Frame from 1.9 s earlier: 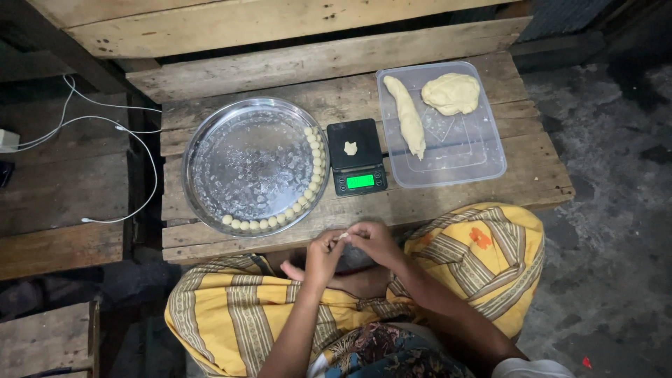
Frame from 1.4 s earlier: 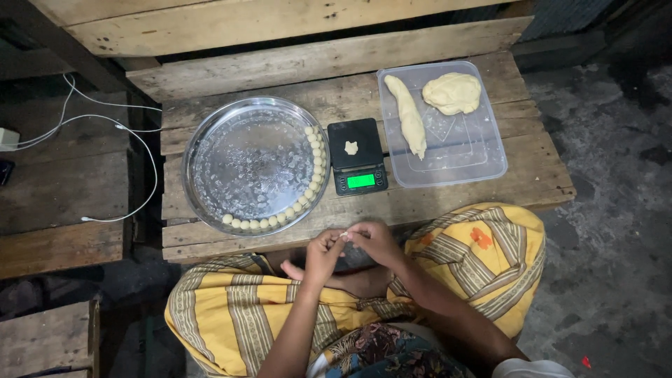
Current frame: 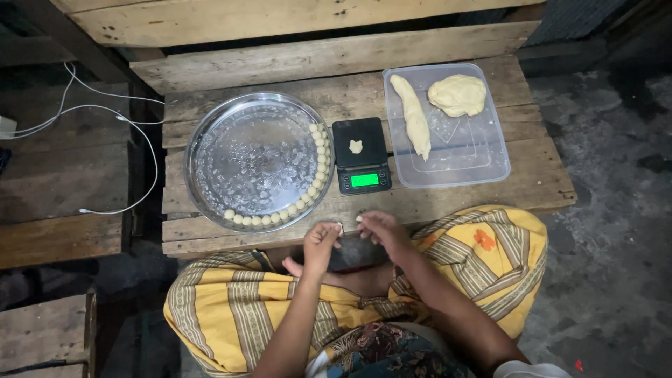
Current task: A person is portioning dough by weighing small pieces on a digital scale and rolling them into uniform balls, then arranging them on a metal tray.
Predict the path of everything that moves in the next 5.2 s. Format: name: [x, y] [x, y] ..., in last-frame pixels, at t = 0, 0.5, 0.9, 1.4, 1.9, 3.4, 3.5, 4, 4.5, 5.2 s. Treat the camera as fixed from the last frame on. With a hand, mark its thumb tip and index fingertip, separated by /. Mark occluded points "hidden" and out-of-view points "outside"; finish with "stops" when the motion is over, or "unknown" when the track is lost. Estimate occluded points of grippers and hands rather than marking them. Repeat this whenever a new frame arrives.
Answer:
small dough scrap: [340, 227] [338, 225] [338, 225] [339, 225] [372, 246] [407, 161] stops
tiny dough crumb: [359, 218] [388, 148] [376, 152] [362, 156] [362, 156] [362, 156] [362, 156] [362, 156] [362, 156] hidden
left hand: [338, 227]/[339, 227] [341, 225]/[340, 223] [340, 224]/[340, 224] [339, 224]/[341, 223] [372, 243]/[371, 233] [349, 228]/[353, 224] stops
right hand: [365, 218]/[360, 220] [396, 150]/[389, 150] [372, 138]/[368, 139] [368, 172]/[365, 175] [379, 250]/[377, 244] [394, 174]/[385, 160] [390, 173]/[380, 152] [392, 152]/[392, 134] [373, 152]/[365, 135] [356, 153]/[352, 150]

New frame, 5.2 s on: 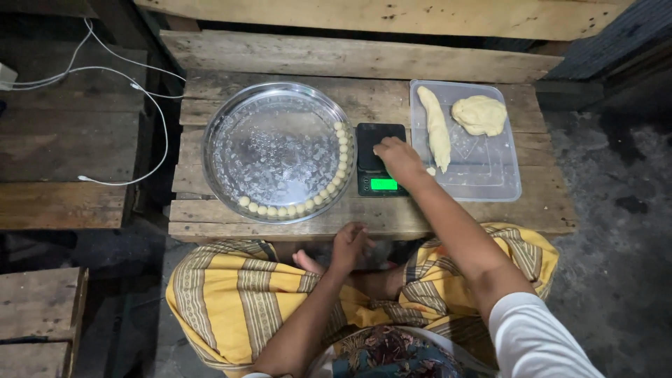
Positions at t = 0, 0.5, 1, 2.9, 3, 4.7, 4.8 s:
left hand: [364, 230]/[367, 228] [352, 228]/[364, 247] [395, 263]/[410, 246] [405, 282]/[405, 242] [408, 282]/[405, 236] [368, 269]/[374, 228] [389, 301]/[373, 249]
right hand: [379, 156]/[375, 152] [356, 258]/[358, 247] [398, 265]/[417, 231] [379, 263]/[392, 232] [379, 308]/[379, 264] [378, 295]/[388, 233] [371, 300]/[383, 236]

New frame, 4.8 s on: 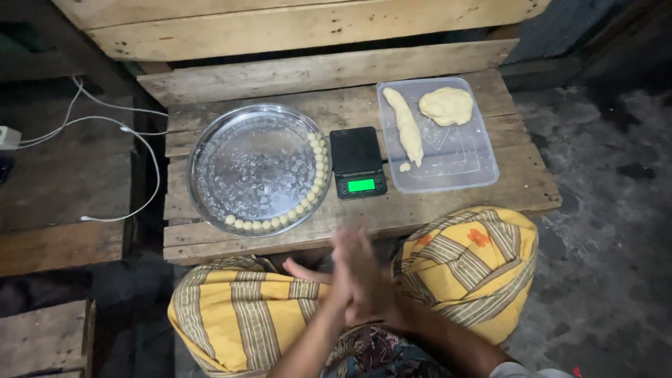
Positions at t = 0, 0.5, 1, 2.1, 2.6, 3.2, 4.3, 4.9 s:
small dough portion (ball): hidden hidden [349, 266] hidden hidden [226, 218] stops
small dough scrap: [404, 167] [404, 167] [404, 167] [404, 167] [404, 167] hidden [361, 149] [354, 156]
left hand: [349, 294]/[330, 247] [332, 232]/[353, 204] [329, 235]/[347, 229] [221, 218]/[213, 216] [223, 227]/[222, 213] [350, 259]/[344, 266] [346, 254]/[339, 262] [345, 256]/[337, 262]
right hand: [343, 298]/[347, 235] [358, 280]/[359, 213] [341, 289]/[341, 228] [360, 231]/[371, 202] [376, 213]/[393, 188] [407, 171]/[413, 171] [360, 152]/[360, 149] [363, 156]/[374, 152]

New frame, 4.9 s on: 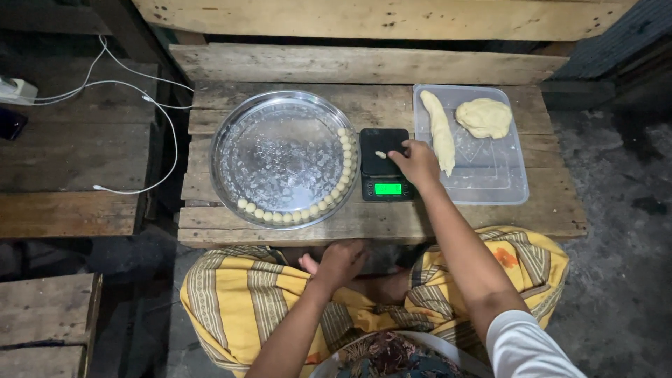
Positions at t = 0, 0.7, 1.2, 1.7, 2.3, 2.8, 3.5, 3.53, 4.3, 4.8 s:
palm-sized dough chunk: hidden hidden hidden hidden hidden hidden [452, 177] [452, 177] [475, 168] [424, 216]
left hand: [364, 254]/[355, 259] [449, 222]/[449, 211] [459, 232]/[455, 210] [456, 237]/[458, 206] [452, 233]/[450, 211] [449, 233]/[459, 205] [451, 234]/[461, 202] [451, 234]/[461, 202] [446, 234]/[458, 204] [422, 209]/[416, 204]
right hand: [392, 154]/[402, 151] [440, 169]/[456, 150] [449, 155]/[458, 144] [454, 166]/[454, 167] [442, 154]/[456, 151] [449, 169]/[461, 163] [449, 157]/[455, 155] [446, 157]/[453, 155] [467, 172]/[469, 168] [440, 206]/[427, 216]

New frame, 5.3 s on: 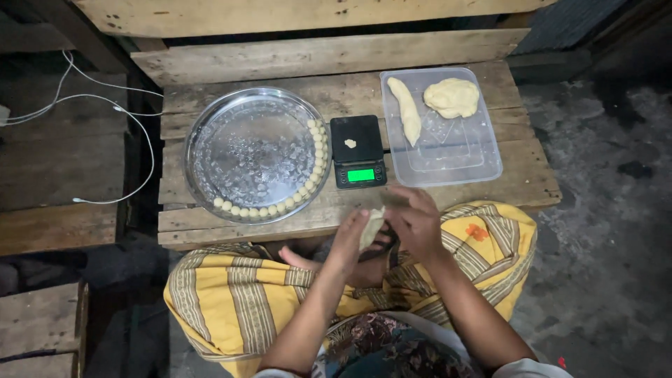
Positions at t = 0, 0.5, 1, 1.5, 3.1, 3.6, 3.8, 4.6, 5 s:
palm-sized dough chunk: [372, 227] [360, 225] [368, 227] [389, 245] [410, 251] [357, 220] [367, 227] [354, 252] [377, 251]
left hand: [362, 209]/[372, 212] [353, 210]/[358, 210] [364, 219]/[370, 215] [378, 236]/[381, 221] [393, 258]/[401, 207] [318, 198]/[340, 200] [347, 197]/[355, 211] [347, 206]/[364, 183] [363, 226]/[372, 184]
right hand: [382, 211]/[384, 213] [369, 232]/[364, 222] [388, 206]/[385, 187] [422, 233]/[404, 171] [449, 236]/[423, 179] [396, 232]/[391, 188] [410, 239]/[407, 182] [366, 281]/[358, 223] [413, 237]/[419, 168]

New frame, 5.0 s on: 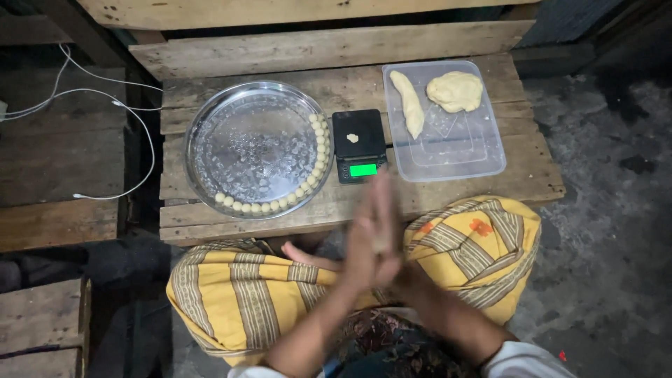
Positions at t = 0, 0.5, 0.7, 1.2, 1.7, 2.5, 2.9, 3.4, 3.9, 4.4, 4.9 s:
palm-sized dough chunk: [377, 245] [415, 257] [398, 257] [348, 221] [350, 227] [381, 243] [392, 234] [395, 240] [398, 245] [400, 250] [385, 262]
left hand: [363, 220]/[372, 178] [423, 261]/[409, 190] [414, 267]/[407, 210] [312, 199]/[344, 195] [316, 194]/[343, 222] [411, 231]/[407, 190] [385, 227]/[392, 193] [427, 268]/[424, 253] [408, 258]/[421, 224] [378, 231]/[392, 201] [380, 255]/[392, 216]
right hand: [413, 231]/[420, 162] [415, 273]/[418, 198] [448, 224]/[434, 165] [350, 242]/[370, 203] [354, 241]/[353, 216] [376, 229]/[396, 184] [404, 258]/[399, 178] [400, 213]/[371, 208] [396, 232]/[379, 214] [420, 232]/[405, 191] [420, 272]/[393, 199]

